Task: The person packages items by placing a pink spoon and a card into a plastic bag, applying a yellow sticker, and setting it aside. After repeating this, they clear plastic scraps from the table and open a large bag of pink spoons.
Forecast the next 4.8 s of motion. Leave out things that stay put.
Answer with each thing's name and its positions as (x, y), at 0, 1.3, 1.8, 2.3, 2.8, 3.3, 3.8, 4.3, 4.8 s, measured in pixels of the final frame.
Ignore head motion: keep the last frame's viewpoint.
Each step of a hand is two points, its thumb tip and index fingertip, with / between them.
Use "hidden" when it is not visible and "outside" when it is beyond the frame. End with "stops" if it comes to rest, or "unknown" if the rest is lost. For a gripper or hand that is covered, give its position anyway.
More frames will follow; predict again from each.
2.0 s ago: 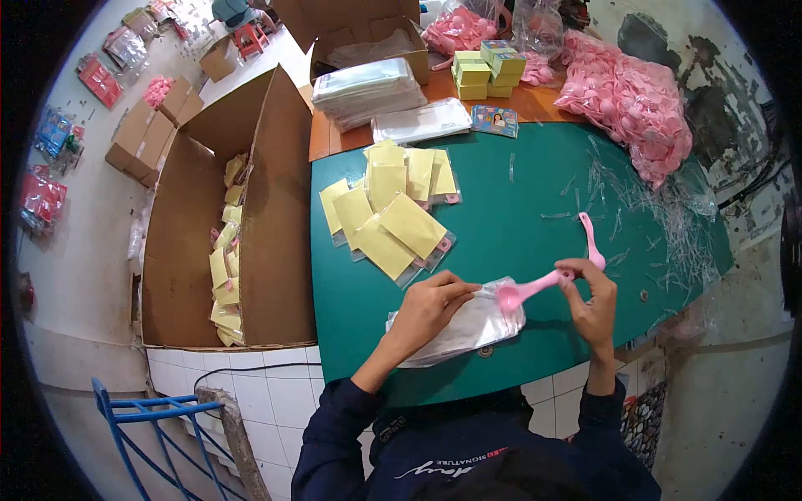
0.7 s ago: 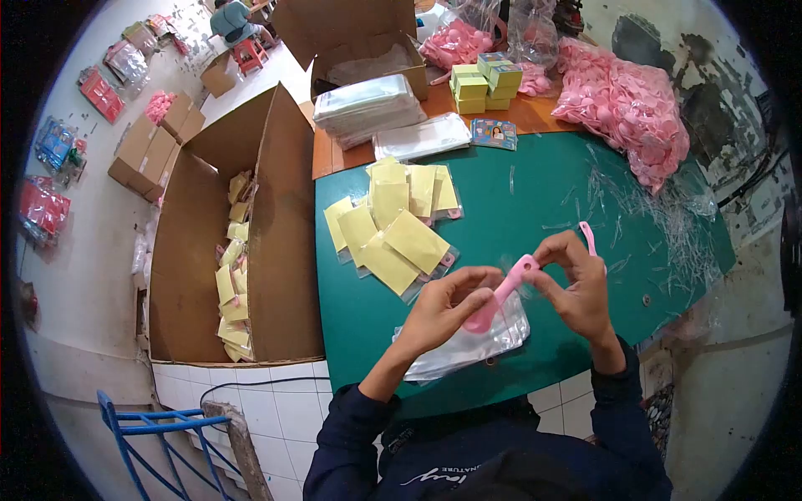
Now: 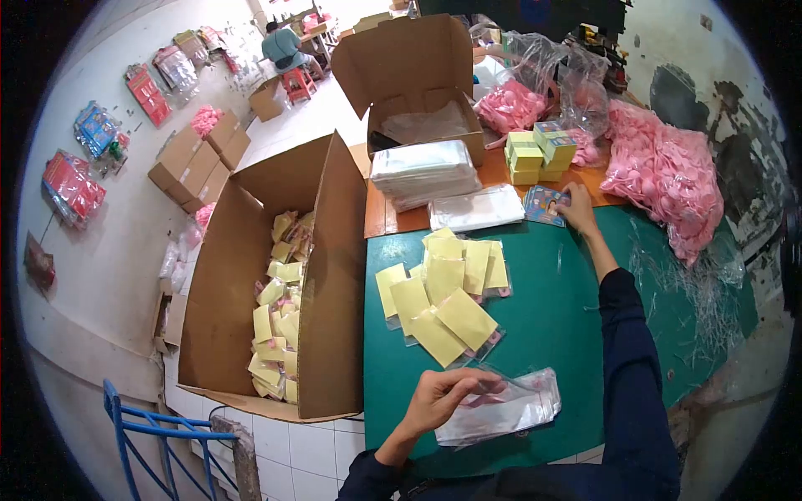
pink plastic spoon: (482, 390) (502, 420) (518, 408) (520, 398) (521, 400) (516, 410) (525, 418) (526, 449) (523, 453)
clear plastic sleeve bag: (486, 392) (513, 412) (532, 399) (513, 391) (512, 392) (507, 399) (513, 405) (513, 425) (510, 426)
picture card with yellow back: (549, 203) (534, 415) (530, 403) (513, 376) (512, 378) (510, 382) (514, 394) (514, 421) (511, 423)
left hand: (477, 376)/(495, 373) (518, 410)/(514, 360) (486, 417)/(488, 376) (483, 443)/(474, 412) (487, 438)/(481, 407) (496, 438)/(497, 414) (501, 450)/(517, 445) (503, 466)/(500, 462) (501, 461)/(493, 454)
right hand: (557, 203)/(563, 192) (527, 414)/(535, 401) (553, 409)/(561, 402) (519, 455)/(516, 436) (499, 454)/(505, 444) (659, 368)/(659, 360) (536, 447)/(548, 427) (533, 459)/(537, 452) (532, 450)/(536, 444)

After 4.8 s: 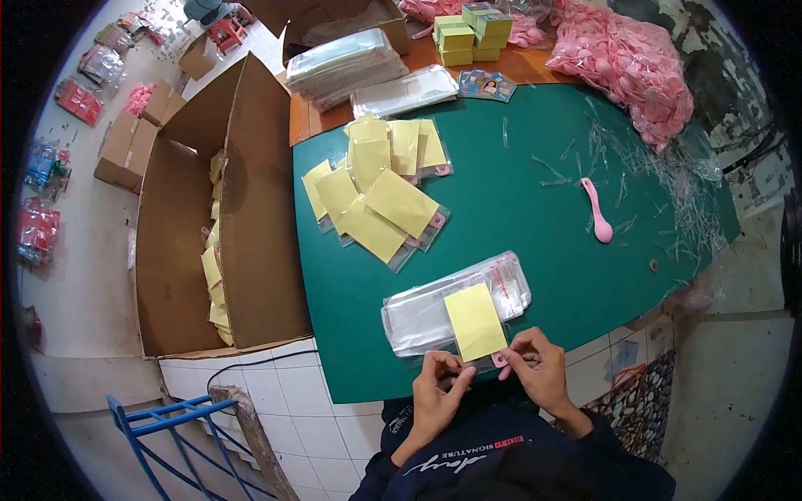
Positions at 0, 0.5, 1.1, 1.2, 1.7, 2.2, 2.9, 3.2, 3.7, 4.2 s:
pink plastic spoon: (497, 358) (476, 301) (422, 182) stops
pink plastic spoon: (597, 210) (597, 210) (600, 211) (591, 225) (554, 267) (524, 286) (502, 334) (511, 333) (336, 320) (379, 268)
clear plastic sleeve bag: (476, 326) (448, 259) (389, 167) stops
clear plastic sleeve bag: hidden hidden (458, 305) (458, 306) (458, 312) (464, 329) (498, 333) (505, 329) (327, 337) (364, 259)
picture card with yellow back: (475, 322) (444, 250) (386, 163) stops
picture card with yellow back: (487, 85) (487, 85) (487, 85) (487, 85) (487, 85) (487, 85) (487, 85) (487, 85) (487, 85) (501, 69)
left hand: (470, 370)/(460, 361) (446, 317)/(431, 269) (479, 306)/(484, 277) (480, 305)/(485, 271) (481, 301)/(471, 284) (484, 309)/(482, 277) (485, 307)/(504, 311) (480, 311)/(506, 316) (298, 332)/(331, 287) (340, 248)/(371, 242)
right hand: (505, 352)/(508, 345) (575, 241)/(578, 230) (620, 195)/(620, 171) (617, 209)/(616, 184) (586, 252)/(584, 233) (557, 274)/(557, 251) (528, 335)/(516, 303) (598, 308)/(590, 297) (544, 103)/(547, 90) (508, 78)/(507, 66)

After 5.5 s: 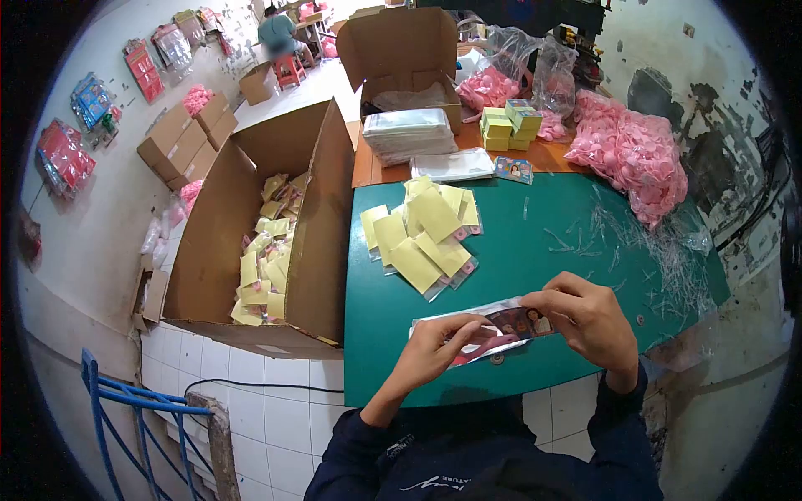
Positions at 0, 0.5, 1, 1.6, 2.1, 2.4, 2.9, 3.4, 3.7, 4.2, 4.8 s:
pink plastic spoon: (486, 344) (490, 359) (492, 344) (488, 347) (486, 344) (486, 349) (487, 356) (481, 362) (480, 363) (479, 369) (482, 392)
clear plastic sleeve bag: (489, 334) (493, 345) (498, 334) (499, 339) (469, 332) (467, 337) (466, 343) (463, 345) (468, 347) (467, 353) (468, 360)
picture card with yellow back: (524, 322) (508, 331) (495, 323) (490, 328) (462, 317) (462, 322) (461, 329) (461, 330) (464, 330) (463, 334) (468, 356)
left hand: (478, 323)/(486, 323) (496, 338)/(494, 290) (469, 341)/(465, 308) (469, 340)/(469, 319) (461, 373)/(450, 345) (463, 384)/(450, 354) (463, 395)/(452, 366) (464, 385)/(443, 363) (460, 386)/(458, 372) (451, 396)/(455, 390) (460, 397)/(457, 396)
right hand: (548, 319)/(527, 300) (507, 345)/(508, 324) (520, 338)/(536, 335) (527, 350)/(515, 336) (495, 384)/(488, 356) (491, 392)/(483, 378) (486, 399)/(486, 388) (484, 410)/(486, 400) (620, 313)/(622, 299) (487, 382)/(488, 370) (489, 383)/(493, 381)

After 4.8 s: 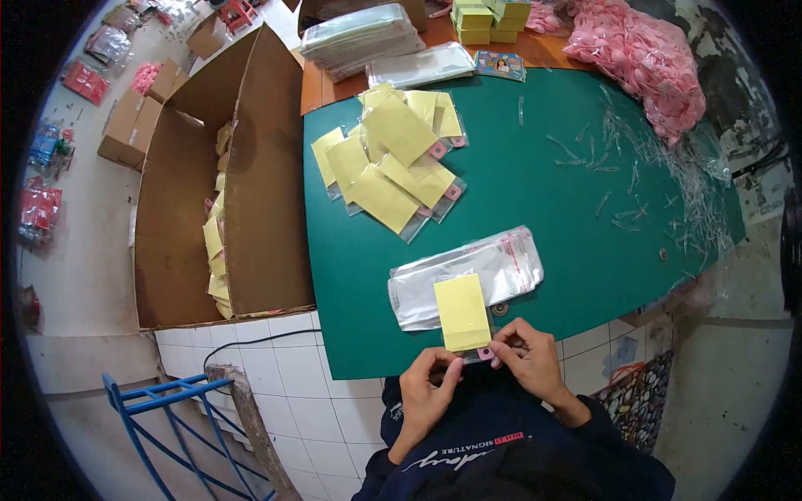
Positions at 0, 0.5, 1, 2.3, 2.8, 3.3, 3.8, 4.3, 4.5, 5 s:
pink plastic spoon: (484, 352) (486, 352) (444, 184) hidden hidden hidden hidden hidden hidden hidden
clear plastic sleeve bag: (464, 318) (463, 318) (413, 154) hidden hidden hidden hidden hidden hidden hidden
picture card with yellow back: (462, 313) (462, 312) (409, 147) hidden hidden hidden hidden hidden hidden hidden
pile of yellow packets: (388, 159) (388, 159) (388, 159) (185, 134) hidden hidden hidden hidden hidden hidden
heap of clear plastic strips: (687, 195) (687, 195) (687, 195) (687, 195) (687, 195) (687, 195) (689, 188) (681, 178) stops
left hand: (457, 362)/(454, 359) (454, 361)/(448, 346) (412, 214)/(353, 166) (178, 141)/(126, 146) (125, 279)/(88, 259) (337, 344)/(315, 331) (389, 260)/(393, 238) (451, 296)/(466, 276) (403, 283)/(411, 260) (625, 141)/(619, 106)
right hand: (491, 346)/(496, 342) (491, 344)/(491, 326) (451, 194)/(465, 116) (183, 205)/(215, 72) (253, 104)/(268, 13) (525, 88)/(540, 79) (630, 165)/(634, 149) (530, 113)/(526, 92) (612, 106)/(615, 94) (692, 147)/(691, 140)

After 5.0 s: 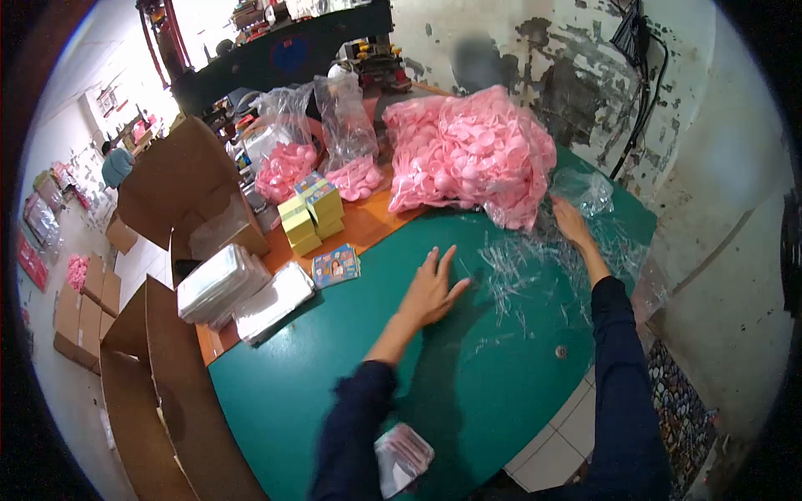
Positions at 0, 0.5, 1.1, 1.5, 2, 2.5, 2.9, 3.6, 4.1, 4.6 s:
crumpled clear plastic bag: (584, 193) (584, 193) (604, 177) (589, 161) (585, 154) (587, 152) (590, 161) (580, 152) (574, 166) (574, 166)
left hand: (465, 287)/(449, 251) (485, 253)/(467, 220) (488, 256)/(477, 229) stops
right hand: (554, 207)/(552, 199) (550, 228)/(543, 225) (582, 179)/(575, 188) (587, 164)/(578, 168) (572, 189)/(567, 181) (580, 175)/(577, 163) (589, 185)/(590, 172) (592, 175)/(603, 157) (556, 196)/(557, 190) (610, 199)/(602, 204)

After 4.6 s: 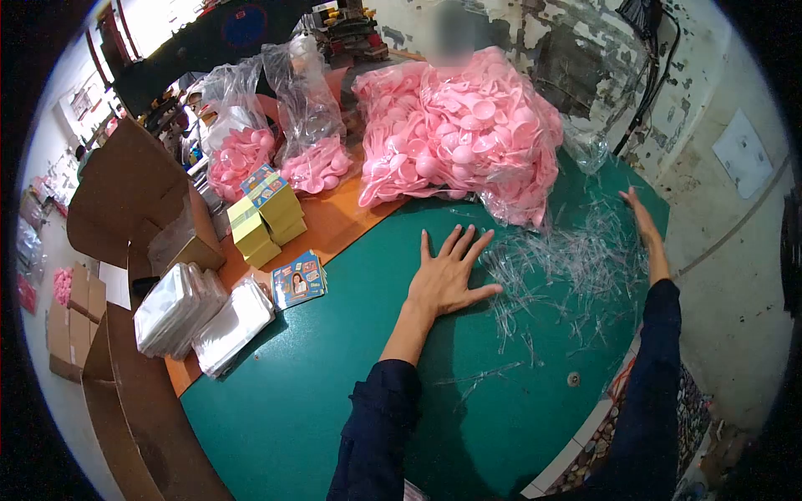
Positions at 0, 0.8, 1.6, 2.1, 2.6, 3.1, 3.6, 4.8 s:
heap of clear plastic strips: (570, 266) (556, 294) (539, 289) (539, 289) (539, 289) (539, 289) (544, 296) (528, 290)
left hand: (499, 291)/(486, 231) (524, 331)/(514, 251) (490, 330)/(476, 296) (463, 359)/(457, 319) unknown
right hand: (629, 188)/(617, 192) (574, 355)/(598, 271) (670, 233)/(668, 224) (657, 283)/(652, 284) (656, 268)/(653, 270) (660, 225)/(657, 216) (606, 271)/(601, 254) (537, 289)/(520, 262)

